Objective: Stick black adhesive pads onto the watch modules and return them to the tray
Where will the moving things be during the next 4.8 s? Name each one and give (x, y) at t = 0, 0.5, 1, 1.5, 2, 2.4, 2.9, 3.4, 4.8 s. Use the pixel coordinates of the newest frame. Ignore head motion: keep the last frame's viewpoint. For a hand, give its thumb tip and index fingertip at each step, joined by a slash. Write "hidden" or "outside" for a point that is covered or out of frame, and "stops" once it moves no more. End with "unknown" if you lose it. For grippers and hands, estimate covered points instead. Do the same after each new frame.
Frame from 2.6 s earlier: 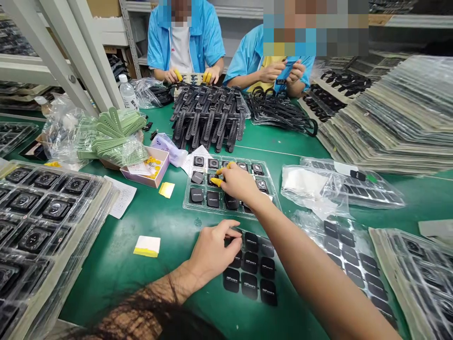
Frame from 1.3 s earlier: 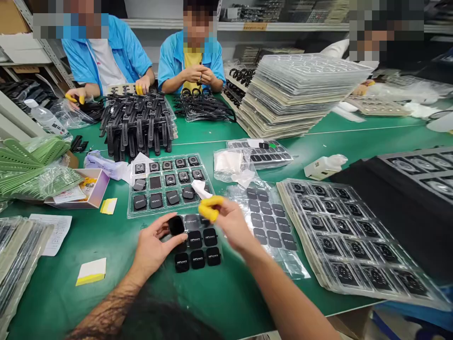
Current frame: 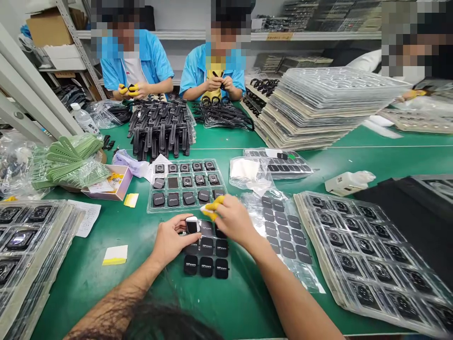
small white wiping cloth: (205, 209) (221, 203) (218, 208) stops
clear backing sheet of black adhesive pads: (206, 250) (206, 250) (208, 238) (207, 243) (208, 252) stops
right hand: (202, 217)/(199, 216) (225, 211)/(222, 201) (221, 215)/(220, 211) (216, 219)/(218, 213) (198, 228)/(201, 223) (197, 229)/(200, 223) (197, 229)/(199, 222) (211, 217)/(212, 206) (197, 226)/(202, 223)

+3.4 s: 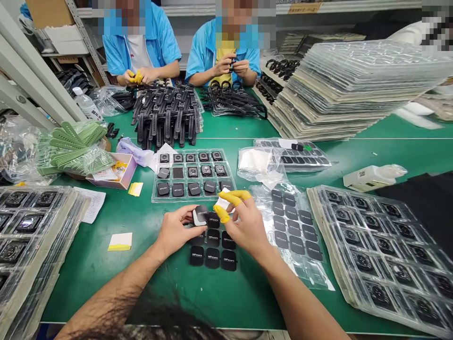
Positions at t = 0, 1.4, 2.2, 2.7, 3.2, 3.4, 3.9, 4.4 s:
black square watch module: (200, 217) (199, 220) (199, 217) (199, 217) (199, 185) (178, 173) stops
black square watch module: (193, 172) (193, 172) (193, 172) (193, 172) (193, 172) (192, 172) (192, 173) (196, 217)
black adhesive pad: (200, 214) (200, 219) (199, 216) (198, 216) (199, 185) (178, 173) stops
left hand: (205, 228)/(203, 208) (204, 228)/(202, 209) (204, 227)/(202, 208) (204, 226)/(201, 206) (199, 221)/(198, 198) (194, 219)/(203, 206) (195, 219)/(198, 203) (204, 227)/(192, 197)
right hand: (217, 208)/(218, 197) (202, 217)/(207, 214) (216, 209)/(219, 195) (211, 219)/(203, 202) (194, 181)/(194, 177) (180, 169)/(179, 167) (193, 174)/(194, 168) (197, 211)/(199, 205)

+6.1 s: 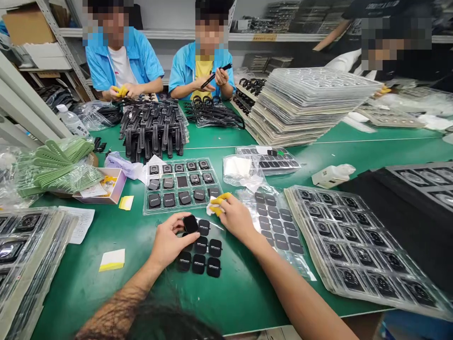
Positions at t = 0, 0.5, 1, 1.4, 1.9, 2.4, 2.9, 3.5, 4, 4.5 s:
black square watch module: (190, 224) (191, 225) (190, 225) (186, 220) (197, 230) (196, 232) (196, 232) (196, 232) (196, 231) (195, 227)
small white wiping cloth: (213, 207) (218, 202) (224, 209) stops
clear backing sheet of black adhesive pads: (200, 248) (200, 248) (200, 248) (206, 238) (206, 248) stops
black adhesive pad: (204, 227) (204, 227) (204, 227) (205, 221) (198, 229) (197, 230) (197, 230) (197, 231) (196, 230) (194, 226)
right hand: (221, 209)/(217, 206) (216, 206)/(215, 205) (207, 219)/(206, 211) (212, 216)/(213, 217) (199, 227)/(201, 222) (198, 228)/(200, 223) (198, 228)/(200, 223) (197, 228)/(200, 223) (204, 220)/(204, 213) (199, 225)/(197, 209)

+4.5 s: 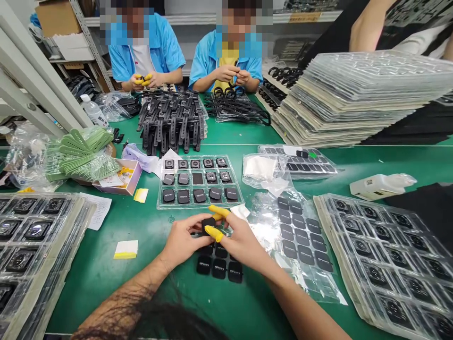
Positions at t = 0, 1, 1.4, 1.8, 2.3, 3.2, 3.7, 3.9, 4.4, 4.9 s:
black square watch module: (209, 226) (198, 177) stops
black square watch module: (211, 177) (211, 175) (204, 223) (207, 226) (207, 225) (205, 224) (206, 225) (207, 225) (205, 230) (215, 235)
small white wiping cloth: (241, 211) (241, 211) (241, 211) (241, 211) (241, 211) (224, 206) (221, 212) (215, 213) (204, 225) hidden
black adhesive pad: (209, 225) (198, 177) stops
left hand: (213, 238)/(212, 216) (204, 228)/(206, 215) (214, 235)/(204, 211) (217, 238)/(208, 216) (216, 237)/(208, 218) (210, 236)/(207, 217) (212, 238)/(208, 217) (212, 238)/(208, 218) (214, 240)/(210, 220) (217, 243)/(220, 229)
right hand: (215, 225)/(213, 208) (211, 179)/(213, 172) (209, 231)/(209, 223) (213, 234)/(215, 231) (264, 207)/(263, 208) (218, 214)/(216, 214) (226, 218)/(224, 217) (218, 220)/(215, 220) (218, 220)/(214, 219) (225, 224)/(220, 217)

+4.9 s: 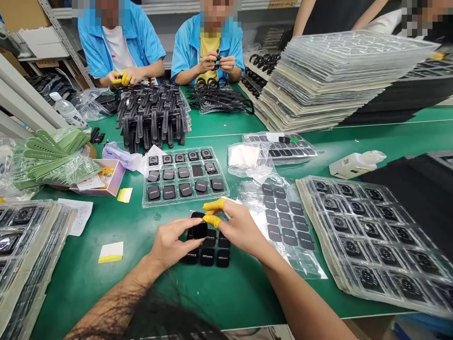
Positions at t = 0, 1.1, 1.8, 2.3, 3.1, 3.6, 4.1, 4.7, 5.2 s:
black square watch module: (200, 229) (203, 233) (202, 236) (194, 223) (196, 224) (196, 224) (192, 223) (201, 174) (197, 171)
clear backing sheet of black adhesive pads: (208, 244) (212, 242) (202, 235) (201, 236) (201, 236) (201, 236) (201, 236) (197, 229) (196, 230)
black adhesive pad: hidden hidden hidden (200, 223) (196, 224) (197, 224) (192, 222) (201, 174) (197, 171)
left hand: (201, 236)/(203, 223) (206, 245)/(205, 222) (198, 244)/(207, 229) (197, 232)/(197, 212) (198, 233)/(198, 214) (199, 233)/(198, 214) (196, 229)/(193, 209) (192, 223)/(196, 207) (194, 221)/(195, 208)
right hand: (208, 216)/(203, 210) (215, 215)/(208, 219) (211, 212)/(205, 213) (201, 217)/(206, 213) (196, 220)/(200, 216) (198, 217)/(202, 214) (199, 234)/(187, 218) (200, 171)/(202, 169) (210, 170)/(214, 164)

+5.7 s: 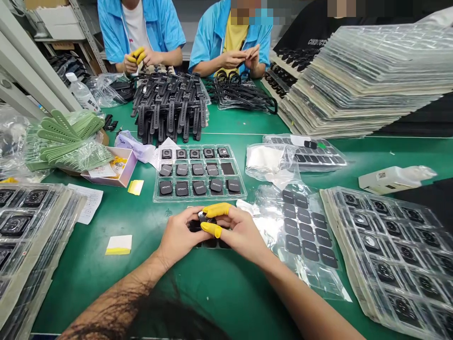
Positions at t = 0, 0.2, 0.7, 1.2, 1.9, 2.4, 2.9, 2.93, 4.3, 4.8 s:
black square watch module: (203, 218) (206, 220) (206, 218) (207, 222) (205, 217) (208, 220) (206, 217) (205, 216) (214, 230) (213, 227)
small white wiping cloth: (246, 207) (246, 207) (246, 207) (220, 227) (261, 190) stops
clear backing sheet of black adhesive pads: (215, 238) (215, 238) (215, 238) (215, 238) (215, 238) (215, 238) (229, 229) (228, 228) (222, 249) (222, 249)
black adhesive pad: hidden hidden hidden hidden (238, 217) (238, 217) (244, 213) (243, 213) (218, 230) (216, 227)
left hand: (212, 234)/(209, 209) (216, 235)/(211, 210) (213, 229)/(206, 208) (214, 233)/(209, 212) (213, 229)/(204, 208) (212, 231)/(206, 209) (214, 230)/(204, 207) (214, 228)/(204, 206) (217, 241)/(217, 218) (215, 238)/(215, 217)
right hand: (204, 232)/(205, 219) (206, 229)/(210, 223) (265, 207)/(266, 206) (234, 217)/(238, 217) (244, 208)/(244, 194) (237, 211)/(236, 202) (237, 208)/(238, 205) (238, 208)/(239, 206) (217, 226)/(220, 222) (221, 220)/(224, 211)

